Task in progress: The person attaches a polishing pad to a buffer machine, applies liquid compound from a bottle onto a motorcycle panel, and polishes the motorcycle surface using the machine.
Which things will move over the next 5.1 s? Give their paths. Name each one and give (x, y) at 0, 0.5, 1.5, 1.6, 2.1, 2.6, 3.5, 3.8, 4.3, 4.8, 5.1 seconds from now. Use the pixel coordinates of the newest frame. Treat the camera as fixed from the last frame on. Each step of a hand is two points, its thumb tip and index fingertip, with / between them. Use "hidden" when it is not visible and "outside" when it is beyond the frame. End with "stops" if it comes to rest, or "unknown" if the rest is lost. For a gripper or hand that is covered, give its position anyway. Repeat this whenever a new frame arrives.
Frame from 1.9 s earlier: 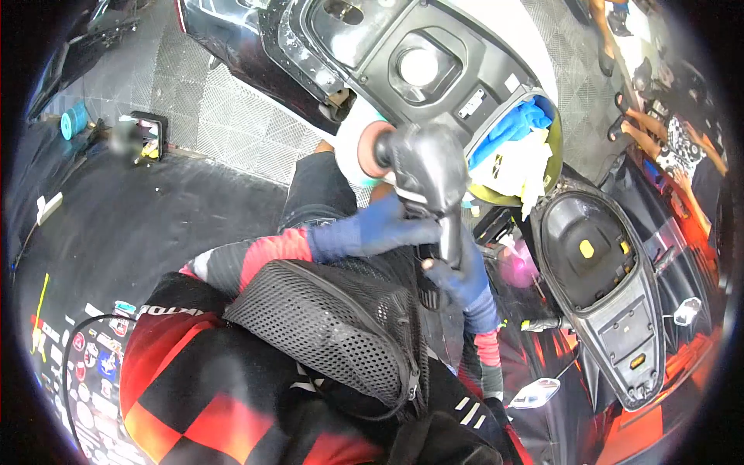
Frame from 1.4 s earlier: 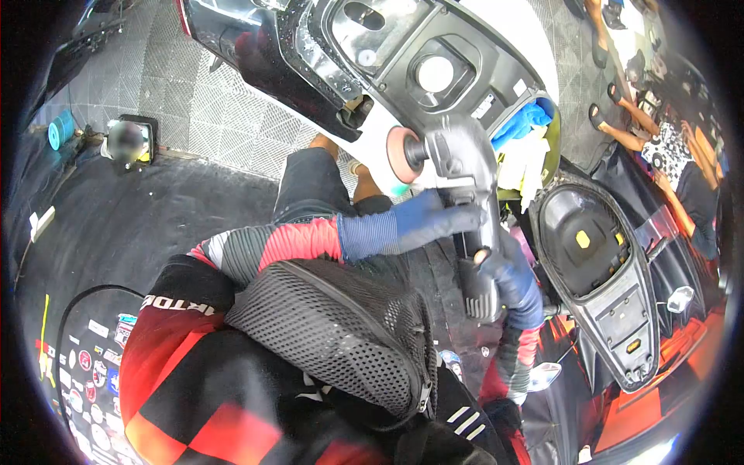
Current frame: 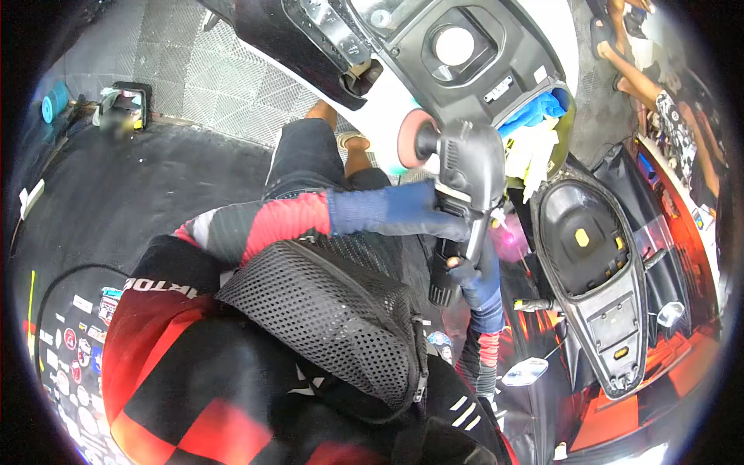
black buffer machine with green polishing pad: (467, 186) (486, 196) (468, 155) (460, 153) (501, 214) (494, 202) (505, 213) (485, 180) (494, 202) (454, 226) (411, 212)
left hand: (462, 233)/(468, 223) (484, 236)/(492, 221) (482, 200)/(487, 166) (478, 196)/(484, 169) (503, 238)/(502, 205) (499, 228)/(498, 209) (509, 229)/(508, 223) (489, 207)/(493, 202) (503, 227)/(506, 220) (456, 252)/(460, 224) (419, 237)/(410, 195)
right hand: (453, 259)/(463, 217) (475, 260)/(481, 225) (477, 223)/(466, 193) (470, 227)/(460, 192) (494, 257)/(487, 236) (489, 250)/(485, 224) (506, 258)/(500, 241) (494, 244)/(491, 207) (503, 254)/(503, 220) (447, 267)/(463, 234) (410, 239)/(439, 219)

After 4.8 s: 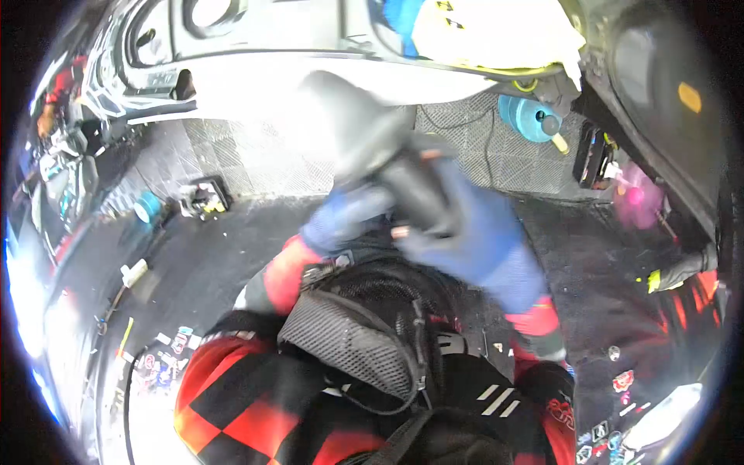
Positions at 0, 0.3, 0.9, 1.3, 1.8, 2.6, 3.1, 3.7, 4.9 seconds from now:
black buffer machine with green polishing pad: (372, 145) (367, 172) (409, 167) (362, 174) (528, 144) (450, 82) (240, 52) (336, 212) (209, 116)
left hand: (392, 187)/(409, 143) (398, 204)/(390, 158) (406, 219)/(416, 190) (364, 228)/(392, 190) (546, 174)/(542, 163) (485, 94)/(503, 104) (222, 66)/(260, 45) (329, 334)/(359, 256) (194, 189)/(206, 139)
right hand: (411, 228)/(431, 159) (404, 216)/(433, 168) (369, 204)/(392, 183) (353, 214)/(389, 188) (519, 192)/(527, 167) (495, 156)/(501, 126) (247, 108)/(303, 58) (376, 318)/(361, 208) (270, 174)/(263, 136)

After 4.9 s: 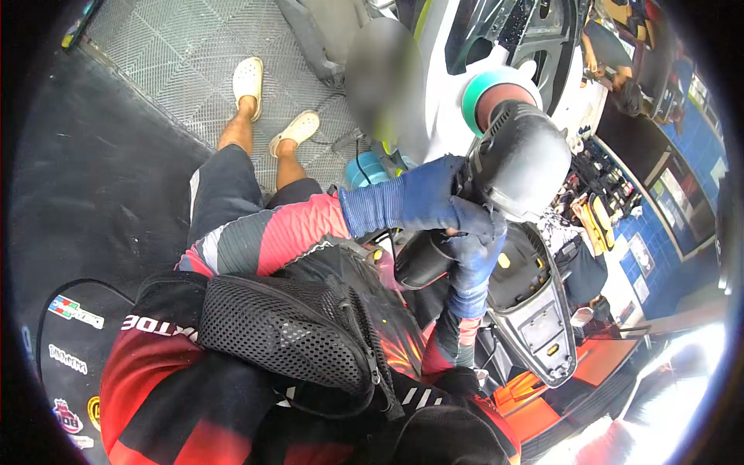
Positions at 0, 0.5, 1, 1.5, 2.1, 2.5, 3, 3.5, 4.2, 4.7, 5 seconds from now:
black buffer machine with green polishing pad: (498, 174) (490, 201) (488, 177) (518, 227) (488, 188) (486, 174) (485, 177) (481, 178) (498, 201) (501, 195) (496, 210)
left hand: (487, 227)/(496, 197) (474, 238)/(480, 212) (485, 223)/(492, 193) (480, 261)/(489, 234) (485, 238)/(479, 196) (493, 217)/(492, 199) (483, 211)/(488, 192) (482, 217)/(486, 197) (464, 215)/(469, 198) (458, 205)/(476, 168) (446, 235)/(477, 200)
right hand: (452, 226)/(464, 199) (447, 228)/(446, 217) (456, 217)/(461, 193) (485, 254)/(487, 228) (456, 229)/(465, 204) (459, 224)/(468, 198) (450, 218)/(461, 193) (448, 219)/(461, 192) (456, 226)/(480, 193) (470, 229)/(488, 209) (466, 233)/(478, 218)

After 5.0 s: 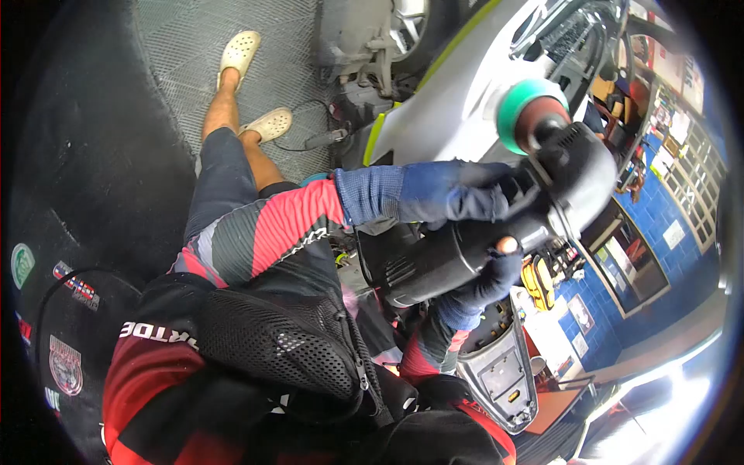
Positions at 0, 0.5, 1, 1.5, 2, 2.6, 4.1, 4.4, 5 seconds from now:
black buffer machine with green polishing pad: (537, 203) (361, 65) (381, 74) (384, 72) (389, 69) (405, 64) (397, 64) stops
left hand: (504, 212)/(519, 189) (345, 64)/(350, 60) (390, 88)/(357, 55) (386, 85)/(367, 48) (390, 81)/(370, 45) (405, 76)/(381, 39) (398, 72)/(371, 39) (400, 76)/(373, 41) (399, 76)/(374, 46)
right hand: (484, 239)/(499, 222) (321, 101)/(359, 79) (341, 99)/(383, 91) (323, 118)/(320, 123) (329, 109)/(321, 107) (333, 112)/(326, 109) (336, 120)/(327, 115) stops

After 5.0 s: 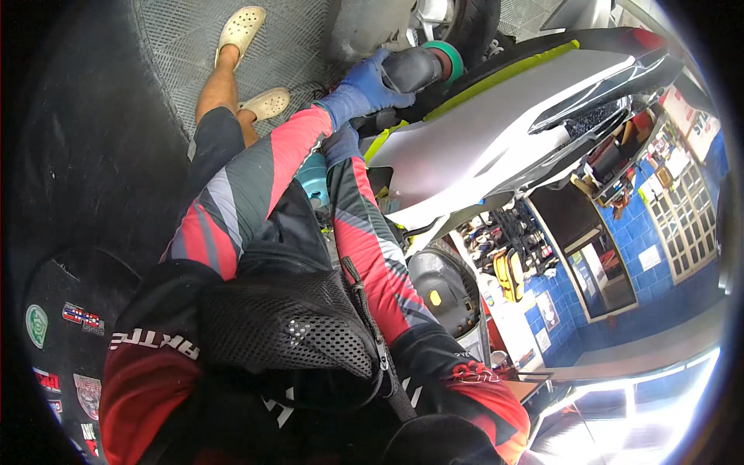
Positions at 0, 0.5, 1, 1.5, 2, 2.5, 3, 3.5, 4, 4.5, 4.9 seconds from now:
black buffer machine with green polishing pad: (405, 73) (395, 66) (350, 136) (518, 248) (511, 243) (514, 237) (530, 230) (530, 233) (520, 239) (524, 236) (518, 247)
left hand: (411, 98)/(390, 56) (403, 92)/(373, 48) (366, 181)/(349, 117) (535, 300)/(521, 235) (522, 291)/(505, 226) (532, 293)/(526, 224) (543, 284)/(530, 233) (543, 286)/(534, 224) (533, 293)/(524, 230) (534, 285)/(515, 224) (534, 286)/(526, 230)
right hand: (339, 110)/(329, 103) (315, 121)/(331, 117) (315, 205)/(374, 148) (468, 293)/(494, 257) (461, 288)/(501, 248) (454, 281)/(501, 241) (470, 278)/(501, 236) (470, 285)/(513, 239) (464, 290)/(507, 248) (470, 281)/(497, 245) (465, 300)/(503, 238)

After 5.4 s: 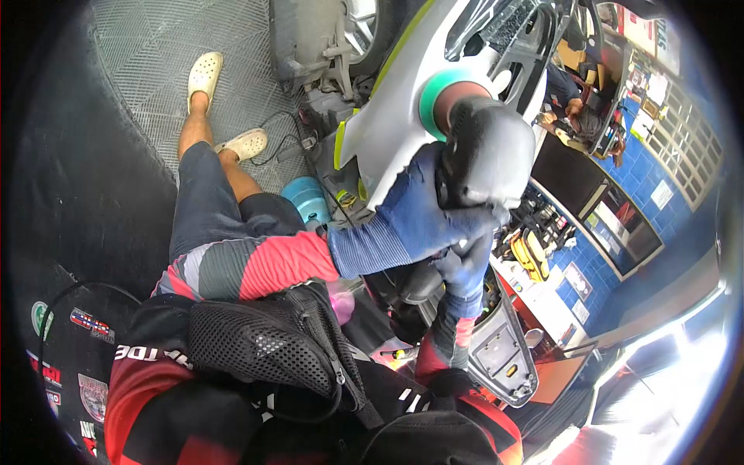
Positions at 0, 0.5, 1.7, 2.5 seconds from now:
black buffer machine with green polishing pad: (477, 174) (471, 185) (480, 183) (499, 139)
left hand: (498, 210)/(463, 145) (481, 221)/(465, 155) (495, 230)/(461, 150) (523, 182)/(478, 134)
right hand: (435, 242)/(465, 193) (428, 249)/(462, 200) (443, 252)/(470, 201) (447, 218)/(476, 177)

